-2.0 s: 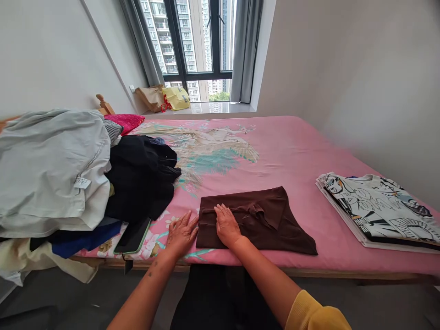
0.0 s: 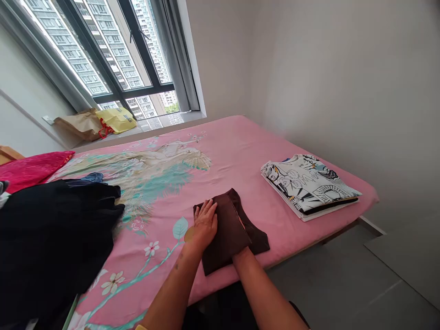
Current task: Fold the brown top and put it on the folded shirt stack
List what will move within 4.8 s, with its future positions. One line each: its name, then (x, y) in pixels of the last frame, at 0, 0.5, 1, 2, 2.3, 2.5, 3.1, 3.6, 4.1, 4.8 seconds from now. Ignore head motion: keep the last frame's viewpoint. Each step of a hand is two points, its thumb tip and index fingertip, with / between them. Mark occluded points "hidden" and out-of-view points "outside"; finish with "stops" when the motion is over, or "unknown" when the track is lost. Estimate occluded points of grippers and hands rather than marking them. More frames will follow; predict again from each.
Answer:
brown top: (228, 229) (228, 231) (228, 231) (230, 231) (226, 232) (224, 232) (223, 234) (222, 236) (176, 201) (194, 239)
left hand: (215, 215)/(218, 203) (200, 210)/(199, 213) (208, 211)/(207, 202) (218, 214)/(215, 203) (212, 226)/(213, 212) (220, 263)/(213, 238) (204, 263)/(202, 259) (212, 266)/(213, 258) (152, 232)/(152, 229) (168, 288)/(171, 278)

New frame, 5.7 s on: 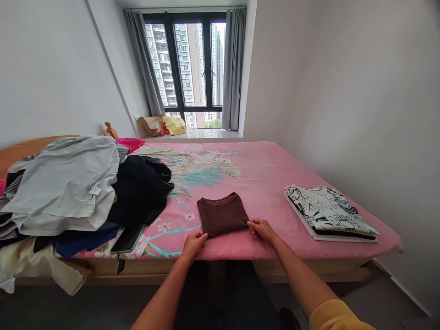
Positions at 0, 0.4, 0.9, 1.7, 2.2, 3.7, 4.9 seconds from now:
brown top: (223, 214) (223, 216) (223, 225) (223, 222) (223, 225) (223, 220) (356, 186)
left hand: (209, 234)/(204, 240) (208, 231)/(203, 239) (200, 247)/(199, 250) (221, 225)/(217, 215) (206, 212)/(199, 206) (215, 231)/(216, 241) (240, 234)/(241, 227)
right hand: (247, 222)/(249, 226) (247, 223)/(249, 228) (253, 233)/(256, 239) (227, 224)/(227, 213) (234, 210)/(239, 202) (236, 234)/(238, 233) (388, 181)/(382, 175)

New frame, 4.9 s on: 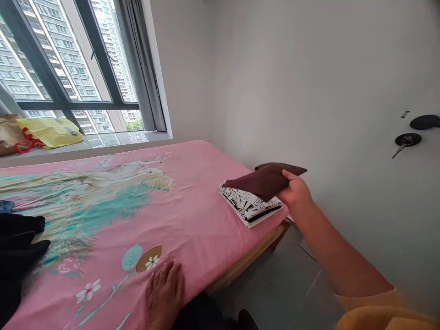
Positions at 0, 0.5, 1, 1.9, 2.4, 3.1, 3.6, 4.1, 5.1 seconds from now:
brown top: (265, 181) (251, 192) (251, 189) (252, 193) (252, 192) (254, 193) (255, 196) stops
right hand: (281, 173)/(277, 168) (268, 192)/(267, 189) (264, 186)/(262, 183) (263, 193)/(260, 190) (264, 197)/(265, 195) (259, 201)/(265, 201) (249, 212)/(245, 214) (252, 207)/(250, 208) (239, 225)/(241, 209)

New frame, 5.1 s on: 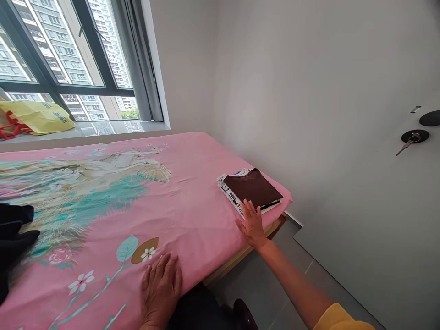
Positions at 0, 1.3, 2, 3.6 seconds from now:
left hand: (177, 270)/(175, 257) (177, 270)/(175, 257) (177, 285)/(176, 271) outside
right hand: (237, 219)/(239, 203) (255, 202)/(251, 192) (184, 252)/(187, 236) unknown

